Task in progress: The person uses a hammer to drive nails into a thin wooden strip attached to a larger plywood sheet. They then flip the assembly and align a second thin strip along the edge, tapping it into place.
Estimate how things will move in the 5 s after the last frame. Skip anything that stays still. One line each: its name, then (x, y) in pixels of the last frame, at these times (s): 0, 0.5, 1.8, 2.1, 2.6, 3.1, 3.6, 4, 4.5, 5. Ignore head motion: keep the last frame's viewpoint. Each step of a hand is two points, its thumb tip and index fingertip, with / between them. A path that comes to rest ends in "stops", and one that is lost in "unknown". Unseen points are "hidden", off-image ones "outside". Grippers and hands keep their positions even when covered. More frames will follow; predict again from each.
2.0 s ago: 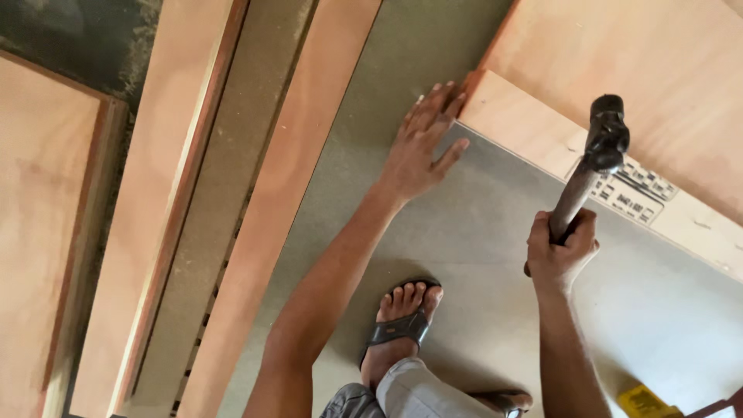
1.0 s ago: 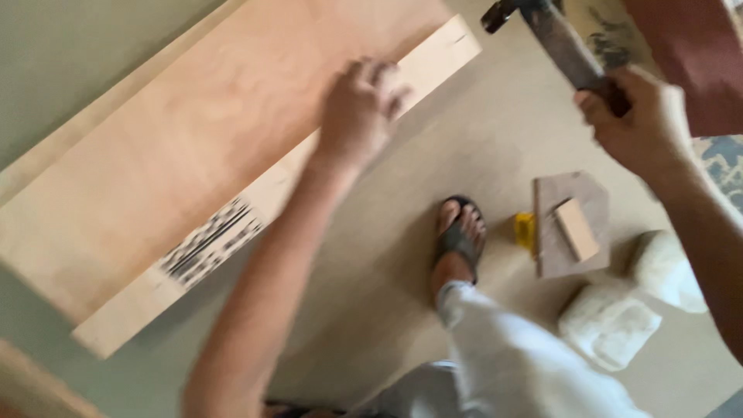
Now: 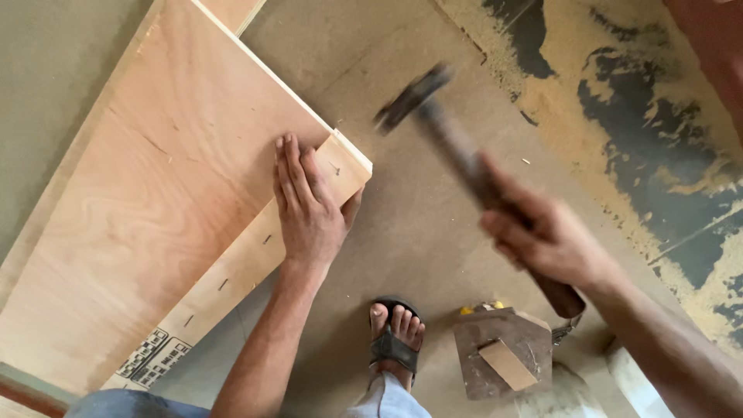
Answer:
ball-peen hammer: (476, 180) (485, 168) (424, 104) (422, 98) (237, 236) (105, 335) (119, 317) (115, 331) (107, 328) (104, 319)
large plywood sheet: (145, 192) (145, 192) (145, 192) (145, 192) (145, 192) (145, 192) (145, 192) (145, 192) (155, 228) (155, 218)
thin plywood strip with printed label: (238, 267) (248, 266) (203, 301) (190, 340) outside (162, 406) (141, 411) outside (152, 408) (165, 367)
left hand: (363, 173)/(305, 139) (364, 181)/(310, 150) (376, 164)/(295, 135) (331, 192)/(283, 169) outside (152, 385)/(146, 379) (146, 388)/(139, 384) (143, 388)/(145, 376) (158, 389)/(145, 385) (156, 358)/(134, 354)
right hand: (487, 222)/(479, 156) (499, 213)/(500, 153) (424, 138)/(435, 85) (448, 132)/(451, 94) (297, 198)/(270, 173) (112, 343)/(98, 326) (126, 324)/(123, 308) (123, 338)/(119, 323) (112, 337)/(104, 320) (105, 326)/(106, 313)

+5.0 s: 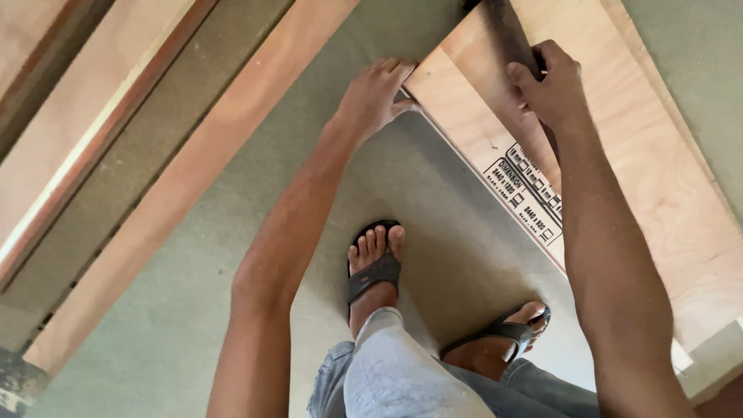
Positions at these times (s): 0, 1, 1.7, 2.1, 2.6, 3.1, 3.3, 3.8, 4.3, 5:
ball-peen hammer: (520, 64) (693, 239) (576, 325) (587, 318) (606, 342) (585, 319) (585, 319) (566, 297) (579, 309) (612, 361)
large plywood sheet: (633, 151) (624, 197) (621, 244) (629, 245) (612, 231) (612, 235) (612, 235) (612, 235) (612, 235) (604, 219)
thin plywood strip with printed label: (551, 226) (649, 314) (609, 289) (614, 297) (599, 286) stops
left hand: (419, 111)/(413, 66) (536, 276)/(530, 267) (543, 250)/(571, 207) (544, 254)/(568, 210) (571, 286)/(600, 252) (561, 271)/(587, 253) (562, 276)/(588, 256) (572, 283)/(602, 258) (565, 265)/(597, 252) (528, 233)/(558, 195)
right hand: (512, 66)/(524, 62) (682, 228)/(701, 229) (552, 341)/(554, 339) (562, 339)/(568, 338) (579, 351)/(584, 349) (560, 341)/(565, 339) (563, 341)/(569, 338) (548, 329)/(557, 328) (559, 326)/(563, 330) (581, 366)/(576, 365)

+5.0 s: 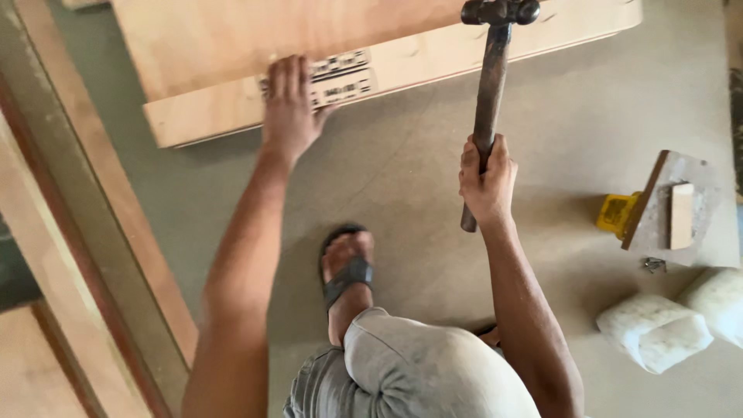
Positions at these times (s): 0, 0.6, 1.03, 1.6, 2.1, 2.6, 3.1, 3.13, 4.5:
ball-peen hammer: (489, 104) (493, 112) (495, 93) (531, 157) (530, 109) (528, 117) (574, 129) (522, 106) (562, 101)
large plywood sheet: (337, 21) (329, 12) outside stops
thin plywood strip with printed label: (401, 64) (383, 71) (371, 72) stops
left hand: (337, 104)/(302, 55) (402, 96)/(359, 35) (402, 96)/(356, 39) (397, 99)/(354, 44) (383, 111)/(342, 57) (452, 93)/(421, 31) (448, 99)/(414, 43) (448, 99)/(414, 43) (500, 68)/(478, 5)
right hand: (469, 145)/(472, 148) (471, 143)/(477, 145) (481, 147)/(488, 142) (462, 153)/(463, 154) (507, 146)/(513, 150) (512, 152)/(517, 156) (525, 156)/(526, 155) (512, 151)/(516, 151) (548, 135)/(553, 139)

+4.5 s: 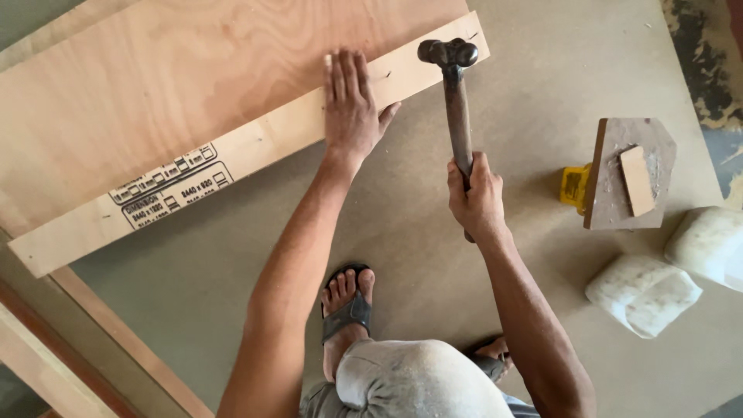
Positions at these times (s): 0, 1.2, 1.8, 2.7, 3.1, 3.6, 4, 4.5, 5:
ball-peen hammer: (459, 128) (512, 103) (523, 123) (510, 142) (513, 140) (500, 140) (592, 146) (491, 108) (524, 126)
left hand: (399, 102)/(354, 52) (393, 104)/(349, 53) (459, 67)/(417, 3) (467, 76)/(434, 15) (466, 79)/outside (461, 77)/outside (456, 80)/outside (457, 79)/outside (401, 105)/(379, 20)
right hand: (453, 165)/(462, 166) (494, 146)/(501, 149) (509, 153)/(512, 159) (500, 153)/(497, 161) (508, 146)/(497, 143) (489, 154)/(485, 156) (517, 122)/(519, 129) (491, 140)/(498, 144) (506, 156)/(537, 139)

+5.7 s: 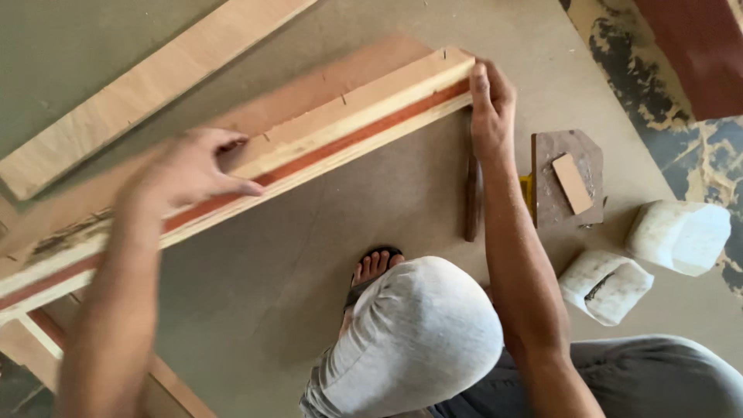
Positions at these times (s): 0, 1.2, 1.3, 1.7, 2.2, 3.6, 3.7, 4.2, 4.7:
ball-peen hammer: (472, 180) (499, 33) outside (478, 86) (447, 75) (462, 79) (458, 81) (432, 104) (398, 119)
large plywood sheet: (261, 122) (185, 161) (178, 166) (171, 179) (168, 175) (176, 176) (180, 172) (174, 173) (179, 169)
thin plywood strip with printed label: (238, 163) (174, 147) (163, 150) (146, 173) (145, 170) (157, 174) (161, 171) (153, 171) (150, 166)
left hand: (260, 201)/(238, 145) (378, 79)/(379, 14) (370, 75)/(374, 12) (346, 83)/(358, 35) (350, 97)/(358, 49) (341, 103)/(339, 61) (315, 115)/(309, 76) (261, 135)/(243, 102) (204, 156)/(145, 138)
right hand: (478, 75)/(464, 65) outside/(498, 9) outside (464, 105)/(476, 101) (452, 102)/(468, 90) (460, 108)/(469, 105) (454, 110)/(463, 108) (429, 129)/(442, 131) (397, 143)/(416, 144)

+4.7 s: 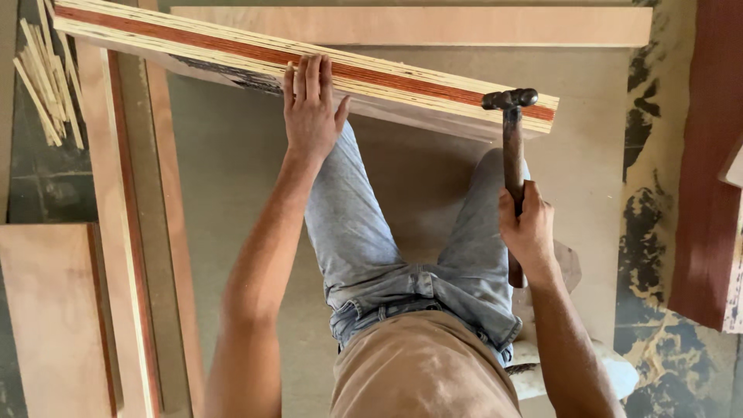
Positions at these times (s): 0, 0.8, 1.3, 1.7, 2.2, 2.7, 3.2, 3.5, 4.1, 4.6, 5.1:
ball-peen hammer: (513, 174) (511, 176) (523, 180) (547, 180) (639, 215) (616, 202) (644, 225) stops
large plywood sheet: (296, 81) (297, 83) (312, 81) (302, 81) (382, 86) (438, 116) (466, 81) (476, 81) (429, 75) (401, 79) (407, 63)
thin plywood strip with printed label: (296, 72) (297, 76) (311, 67) (301, 69) (385, 77) (435, 122) (441, 124) (443, 131) (415, 129) (395, 142) (398, 116)
left hand: (351, 97)/(326, 57) (321, 90)/(289, 48) (354, 100)/(326, 56) (397, 113)/(387, 73) (442, 111)/(435, 48) (448, 134)/(453, 85) (469, 158)/(485, 127) (472, 161)/(493, 127) (470, 160)/(482, 120) (401, 163)/(398, 122) (408, 142)/(404, 100)
right hand: (504, 191)/(515, 200) (494, 194)/(502, 200) (499, 196)/(503, 204) (532, 200)/(532, 204) (647, 223)/(654, 230) (630, 205)/(653, 196) (662, 250)/(691, 246) (635, 270)/(637, 265) (624, 235)/(670, 224) (496, 168)/(508, 133) (495, 150)/(513, 110)

